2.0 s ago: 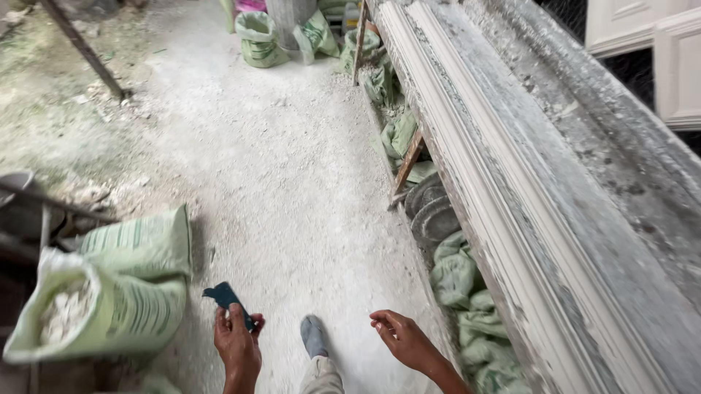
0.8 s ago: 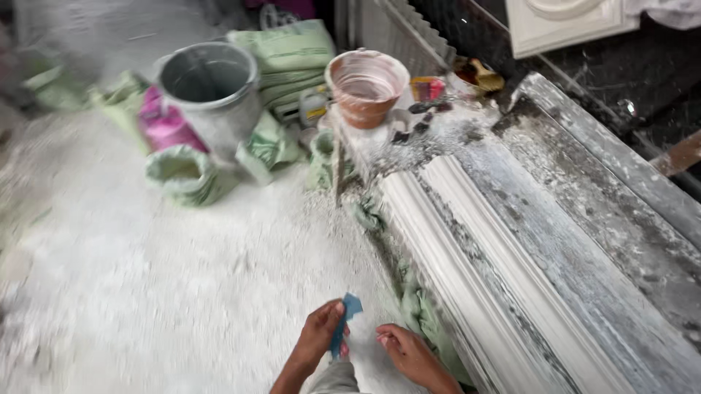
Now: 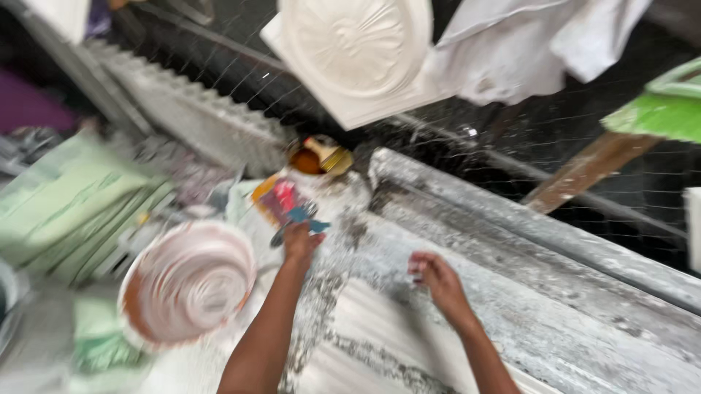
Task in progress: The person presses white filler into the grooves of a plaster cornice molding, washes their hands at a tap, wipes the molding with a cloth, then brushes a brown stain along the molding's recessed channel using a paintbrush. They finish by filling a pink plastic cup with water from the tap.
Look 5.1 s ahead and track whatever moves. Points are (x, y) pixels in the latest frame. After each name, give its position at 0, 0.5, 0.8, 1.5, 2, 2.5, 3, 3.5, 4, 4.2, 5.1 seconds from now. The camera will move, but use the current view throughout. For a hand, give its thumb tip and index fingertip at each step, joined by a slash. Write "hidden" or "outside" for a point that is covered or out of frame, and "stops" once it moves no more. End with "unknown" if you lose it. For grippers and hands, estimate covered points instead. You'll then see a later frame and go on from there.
light gray cloth: (526, 44) (526, 44) (564, 32) outside outside outside outside outside outside outside outside
left hand: (307, 217)/(305, 217) (351, 226)/(346, 221) (374, 220)/(384, 222) outside outside outside outside outside outside outside outside
right hand: (424, 263)/(416, 257) (584, 15)/(653, 21) (612, 58)/(600, 52) outside outside outside outside outside outside outside outside

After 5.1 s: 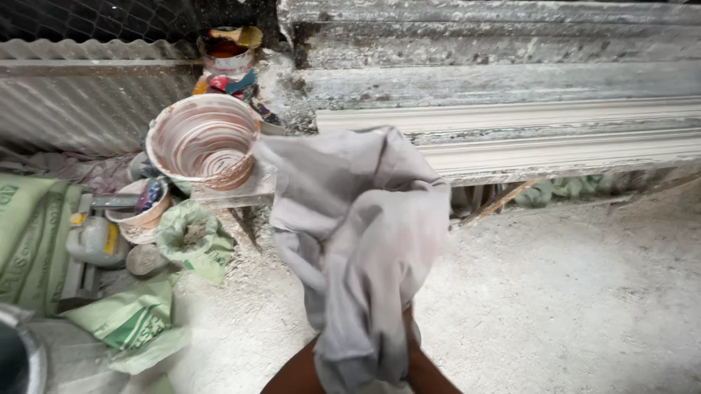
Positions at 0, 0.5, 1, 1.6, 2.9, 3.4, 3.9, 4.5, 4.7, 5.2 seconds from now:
light gray cloth: (356, 241) (370, 308) (332, 279) (293, 305) outside outside outside stops
long brown cornice mold with gray back: (504, 46) (504, 46) (504, 46) (504, 46) (504, 46) (504, 46) (450, 7) (455, 55) (452, 81) (465, 107)
left hand: (397, 286)/(412, 264) (382, 291)/(396, 267) (282, 340)/(285, 321) (319, 307)/(303, 287) outside unknown
right hand: (378, 277)/(372, 264) (371, 251)/(362, 240) (331, 244)/(320, 230) (314, 233)/(304, 232) (433, 81)/(424, 76) (413, 112)/(407, 113) (418, 116)/(412, 123) (471, 94)/(468, 106) (500, 87)/(492, 100) (481, 114)/(480, 124)

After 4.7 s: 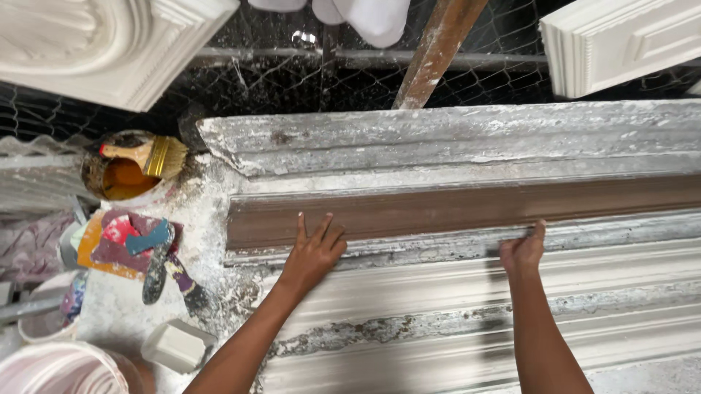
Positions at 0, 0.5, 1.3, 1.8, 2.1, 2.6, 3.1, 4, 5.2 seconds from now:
long brown cornice mold with gray back: (471, 210) (491, 233) (508, 208) (517, 206) (546, 207) (522, 212) (512, 210) (463, 215) (399, 220)
wide paintbrush with black-tipped handle: (146, 155) (146, 155) (146, 155) (146, 155) (146, 155) (146, 155) (146, 155) (146, 155) (170, 154)
left hand: (331, 246)/(335, 244) (302, 281)/(308, 275) (313, 248)/(325, 237) (322, 251)/(331, 242) (328, 262)/(336, 248) (320, 265)/(315, 251) (323, 260)/(322, 250) (261, 219)/(230, 218) (160, 141)/(153, 151)
right hand: (540, 217)/(525, 219) (508, 240)/(504, 253) (509, 212)/(504, 222) (512, 212)/(506, 223) (521, 217)/(513, 226) (499, 230)/(492, 239) (497, 230)/(489, 246) (462, 232)/(489, 209) (337, 251)/(342, 236)

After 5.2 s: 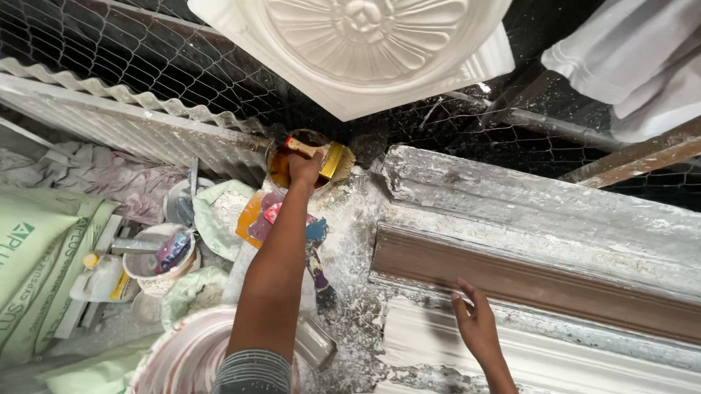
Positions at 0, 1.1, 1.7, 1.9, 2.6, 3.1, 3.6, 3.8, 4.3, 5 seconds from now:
wide paintbrush with black-tipped handle: (322, 156) (287, 152) (282, 142) (276, 148) (498, 255) (630, 297) outside outside outside outside
left hand: (323, 144)/(309, 149) (304, 155)/(302, 145) (291, 144)/(287, 135) (288, 138)/(287, 131) (478, 278)/(496, 276) (641, 324)/(673, 323) outside outside outside outside
right hand: (456, 295)/(459, 280) (434, 282)/(431, 272) (452, 286)/(449, 274) (465, 292)/(461, 280) (532, 356)/(524, 340) outside outside outside outside outside

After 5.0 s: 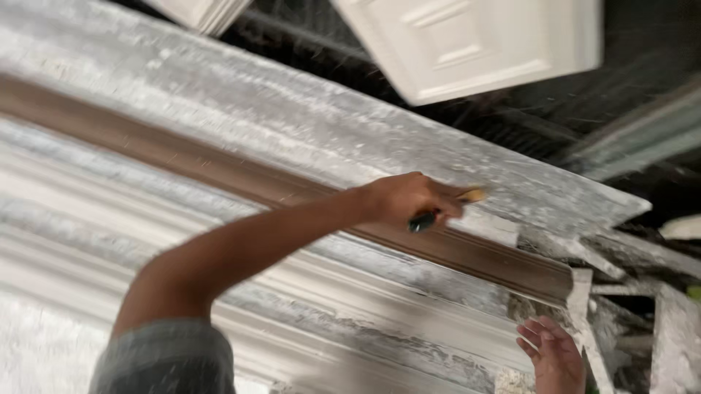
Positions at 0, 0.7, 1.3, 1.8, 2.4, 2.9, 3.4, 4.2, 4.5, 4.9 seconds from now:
wide paintbrush with black-tipped handle: (451, 204) (598, 269) (622, 285) (496, 231) (554, 297) (509, 284) (367, 227) (147, 151) (73, 130) outside
left hand: (443, 229)/(454, 232) (577, 285)/(606, 288) (631, 305)/(642, 302) (499, 220)/(497, 211) (556, 310)/(563, 305) (500, 291)/(499, 280) (362, 235)/(362, 224) (135, 155)/(143, 148) (61, 131)/(71, 125) outside
right hand: (547, 335)/(543, 322) (591, 388)/(584, 369) outside (560, 386)/(554, 370) outside outside (460, 333)/(455, 319) (223, 213)/(228, 207) (154, 168)/(161, 166) (73, 138)/(88, 137)

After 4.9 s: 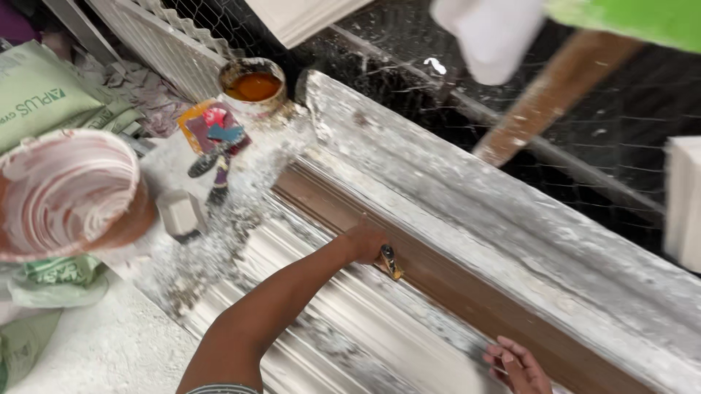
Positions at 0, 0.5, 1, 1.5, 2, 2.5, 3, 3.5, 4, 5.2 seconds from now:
wide paintbrush with black-tipped handle: (390, 262) (302, 202) (308, 157) (392, 209) (559, 307) outside outside outside outside outside
left hand: (382, 266)/(383, 258) (298, 209)/(300, 204) (309, 174)/(311, 165) (394, 224)/(394, 214) (562, 327)/(552, 306) outside outside outside outside outside
right hand: (507, 351)/(498, 337) (413, 306)/(409, 296) (468, 335)/(464, 323) outside outside outside outside outside outside outside

